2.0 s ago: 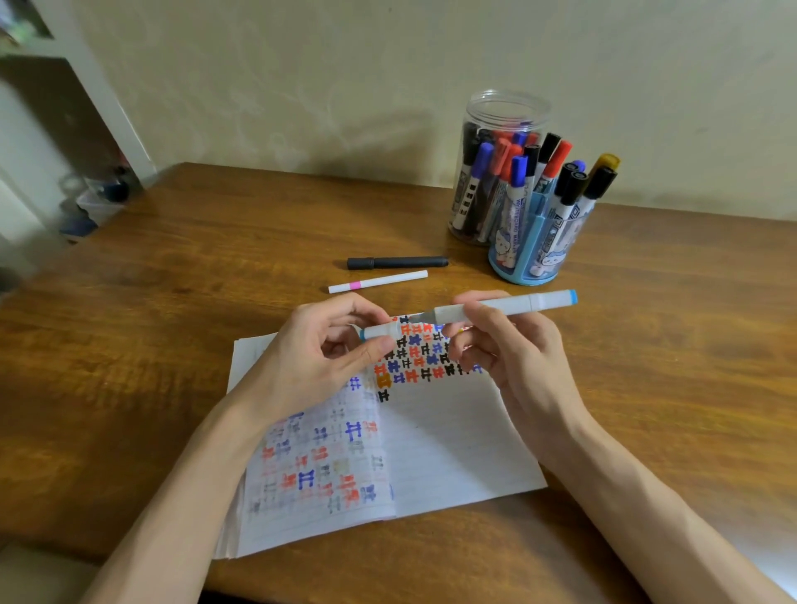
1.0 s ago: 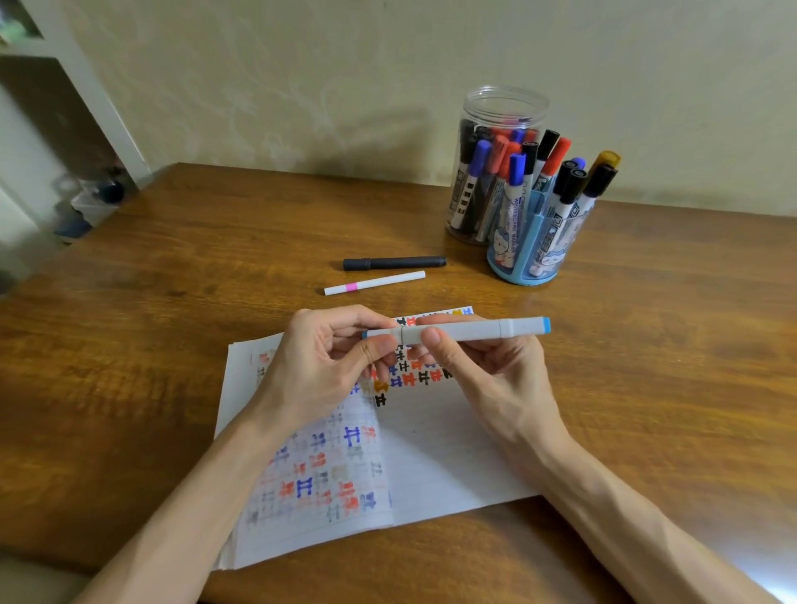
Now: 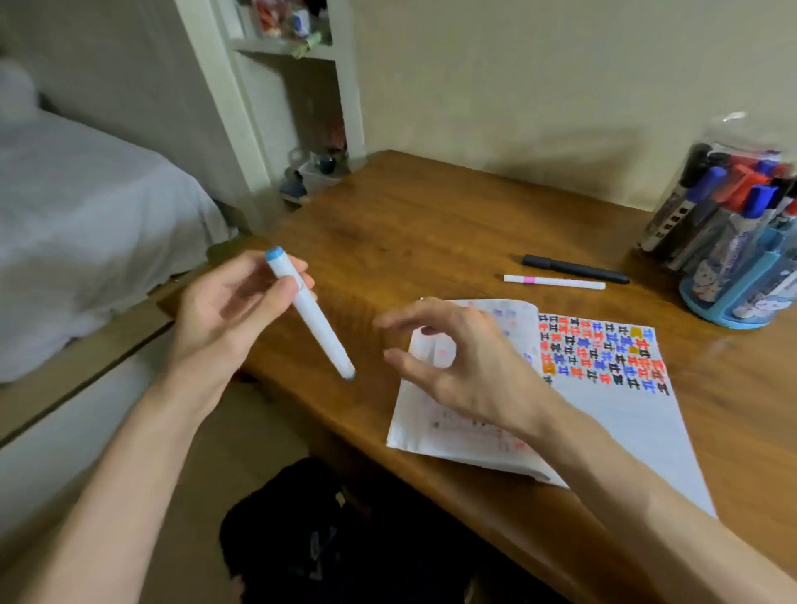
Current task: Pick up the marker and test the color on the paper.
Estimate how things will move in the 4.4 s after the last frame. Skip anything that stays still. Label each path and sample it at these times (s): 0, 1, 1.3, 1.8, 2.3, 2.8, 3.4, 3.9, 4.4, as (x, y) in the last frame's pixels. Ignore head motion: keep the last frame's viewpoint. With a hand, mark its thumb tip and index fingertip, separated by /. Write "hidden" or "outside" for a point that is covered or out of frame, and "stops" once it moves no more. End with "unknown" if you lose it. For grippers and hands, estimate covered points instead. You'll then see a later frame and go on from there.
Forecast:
thin white pen with pink band: (554, 281) (554, 281) (554, 281) (524, 262) (641, 326) (610, 342) (586, 350) (581, 355) (580, 356)
left hand: (308, 272)/(314, 261) (264, 376)/(273, 364) (420, 304)/(430, 292) (476, 272)/(475, 267) (554, 328)/(562, 328) (515, 313)/(519, 308) (507, 333)/(509, 321) stops
right hand: (397, 348)/(385, 321) (313, 358)/(298, 344) (488, 349)/(465, 337) (566, 344)/(557, 325) (599, 317)/(582, 328) (556, 352)/(553, 349) (540, 362)/(537, 368) (536, 367)/(534, 370) (534, 370)/(534, 374)

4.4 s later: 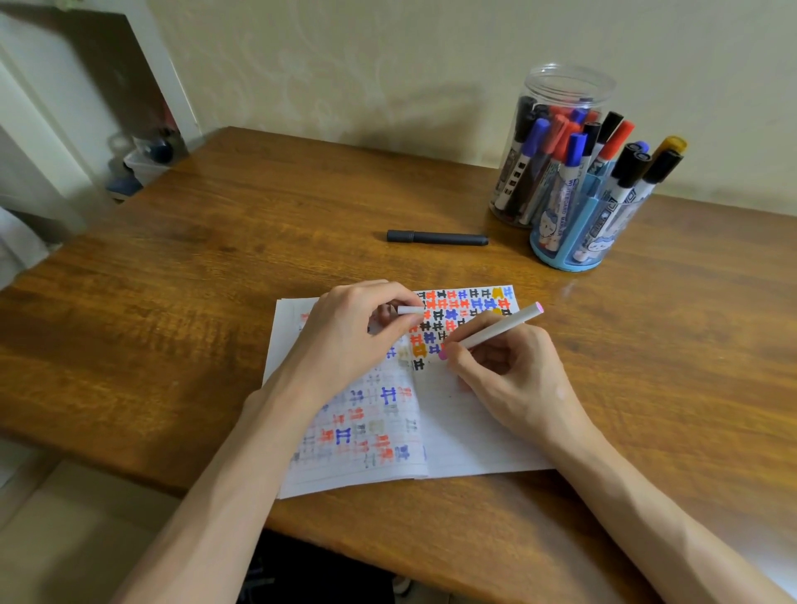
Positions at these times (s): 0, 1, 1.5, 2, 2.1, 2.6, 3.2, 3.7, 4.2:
thin white pen with pink band: (493, 330) (493, 328) (518, 316) (521, 305) (521, 305) (509, 321) (422, 310) (127, 390) hidden
left hand: (418, 316)/(422, 302) (419, 315)/(422, 305) (418, 326)/(422, 306) (434, 326)/(435, 310) (436, 328)/(439, 312) (439, 325)/(444, 313) (391, 304)/(393, 296) (94, 360)/(103, 336) outside
right hand: (451, 349)/(451, 354) (455, 345)/(453, 353) (473, 320)/(474, 323) (488, 314)/(478, 314) (485, 315)/(477, 311) (478, 324)/(464, 318) (466, 334)/(464, 324) (292, 363)/(247, 346) (161, 404)/(92, 402)

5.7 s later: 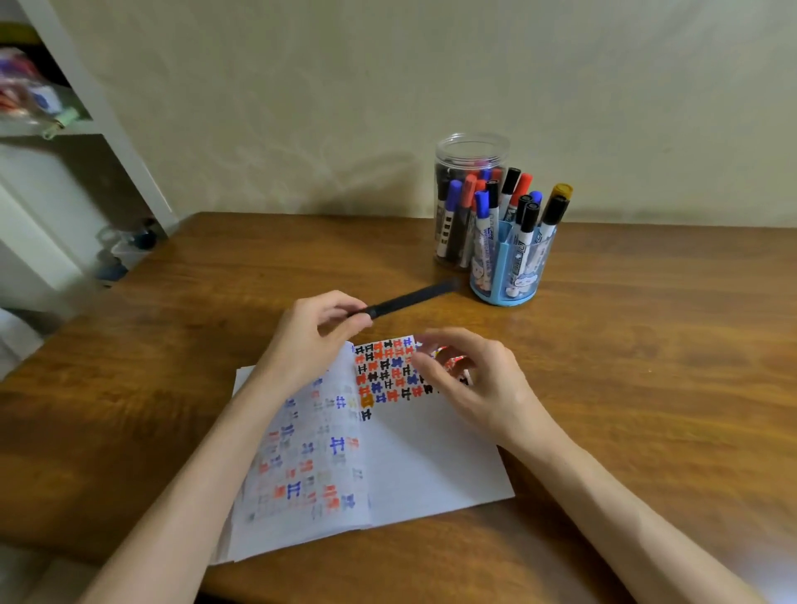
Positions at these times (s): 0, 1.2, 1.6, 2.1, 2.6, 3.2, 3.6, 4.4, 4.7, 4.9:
black marker: (401, 301) (396, 364) (389, 372) (386, 377) (391, 379) (394, 375) (394, 378) (413, 350) (392, 359) (393, 359)
left hand: (367, 318)/(371, 309) (355, 364)/(363, 352) (355, 363)/(361, 351) (350, 370)/(355, 356) (354, 368)/(360, 355) (354, 366)/(360, 354) (353, 368)/(359, 356) (356, 387)/(362, 358) (363, 384)/(370, 363) (361, 383)/(368, 362)
right hand: (415, 355)/(416, 334) (384, 378)/(383, 385) (381, 384)/(380, 391) (378, 391)/(380, 400) (382, 392)/(382, 401) (383, 387)/(384, 396) (384, 391)/(386, 402) (403, 353)/(407, 355) (398, 360)/(390, 360) (402, 355)/(387, 363)

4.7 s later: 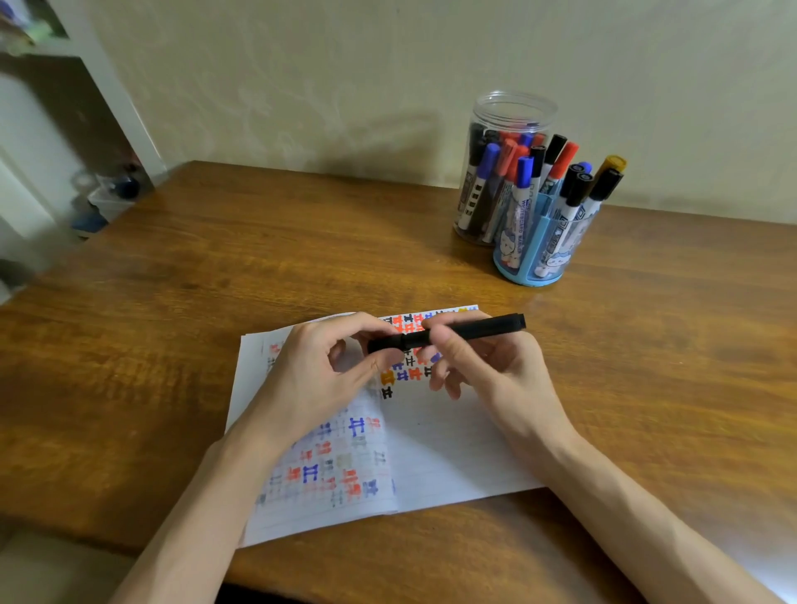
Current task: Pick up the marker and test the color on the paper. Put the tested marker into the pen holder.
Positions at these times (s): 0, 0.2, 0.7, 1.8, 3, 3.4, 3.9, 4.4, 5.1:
black marker: (455, 331) (454, 331) (449, 338) (30, 450) hidden hidden hidden hidden hidden
blue pen holder with markers: (539, 242) (539, 242) (539, 242) (539, 242) (539, 242) (539, 242) (539, 242) (564, 239) (569, 239)
bunch of assorted markers: (491, 187) (491, 187) (491, 187) (491, 187) (491, 187) (491, 187) (491, 187) (491, 187) (505, 178)
left hand: (398, 356)/(402, 335) (394, 355)/(399, 333) (395, 355)/(402, 327) (26, 417)/(39, 392) (267, 392)/(284, 382) (402, 309)/(419, 297) (488, 258)/(482, 227) (525, 280)/(526, 208) (529, 186)/(443, 138)
right hand: (439, 333)/(428, 332) (443, 328)/(424, 335) (441, 340)/(426, 330) (213, 431)/(167, 394) (371, 384)/(349, 360) (430, 396)/(420, 355) (524, 265)/(556, 233) (545, 248)/(617, 208) (556, 251)/(614, 231)

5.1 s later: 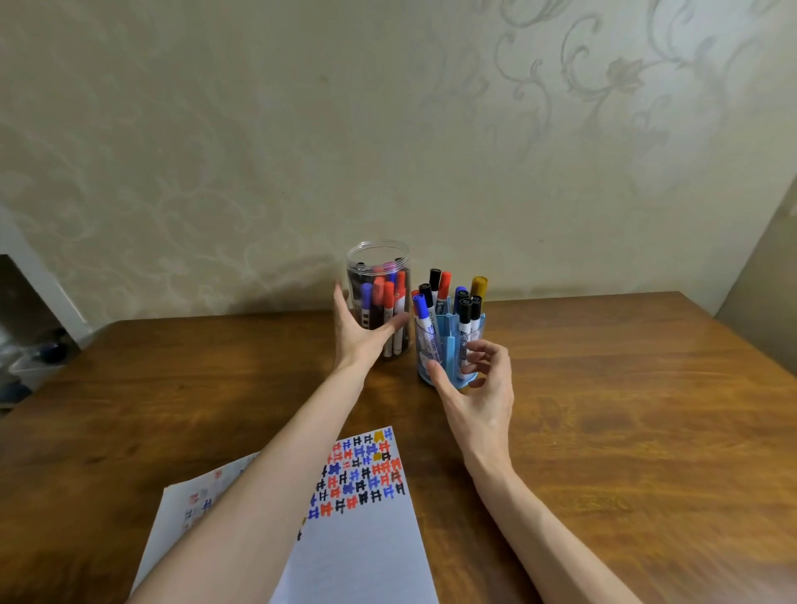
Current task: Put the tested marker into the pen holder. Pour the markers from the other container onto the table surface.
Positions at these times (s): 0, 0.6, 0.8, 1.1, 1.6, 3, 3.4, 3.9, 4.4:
blue pen holder with markers: (450, 347) (473, 344) (440, 355) stops
clear plastic jar: (379, 299) (360, 326) (341, 332) (337, 342) (339, 355) (319, 347) (366, 307) (355, 301) (348, 279)
bunch of assorted markers: (380, 311) (364, 336) (345, 342) (340, 350) (339, 363) (298, 366) (313, 373) (312, 390) (318, 393)
left hand: (407, 310)/(335, 280) (386, 344)/(335, 311) (360, 357)/(319, 322) (335, 369)/(302, 335) (317, 386)/(272, 330) (298, 427)/(260, 354) (303, 417)/(274, 355) (319, 416)/(298, 359) (317, 397)/(297, 356)
right hand: (432, 364)/(473, 342) (428, 373)/(440, 359) (389, 361)/(409, 341) (369, 346)/(361, 342) (350, 345)/(388, 308) (308, 307)/(329, 271) (335, 270)/(353, 231) (322, 270)/(343, 227) (313, 241)/(335, 196)

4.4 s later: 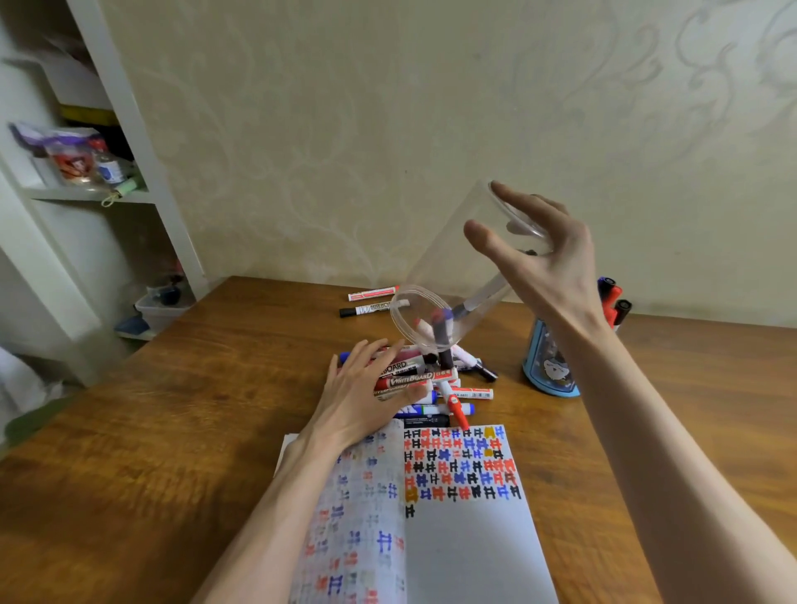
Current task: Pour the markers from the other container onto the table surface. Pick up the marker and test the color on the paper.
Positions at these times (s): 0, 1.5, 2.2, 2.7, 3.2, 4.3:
clear plastic jar: (467, 268) (452, 327) (458, 339) (297, 343) (256, 353) (278, 350)
left hand: (426, 382)/(401, 337) (424, 384)/(386, 307) (443, 338)/(418, 285) (301, 331)/(255, 277) (262, 337)/(211, 287) (405, 409)/(403, 389)
right hand: (475, 223)/(495, 179) (499, 306)/(529, 260) (479, 415)/(504, 341) (426, 392)/(432, 350) (410, 390)/(413, 357) (450, 401)/(458, 396)

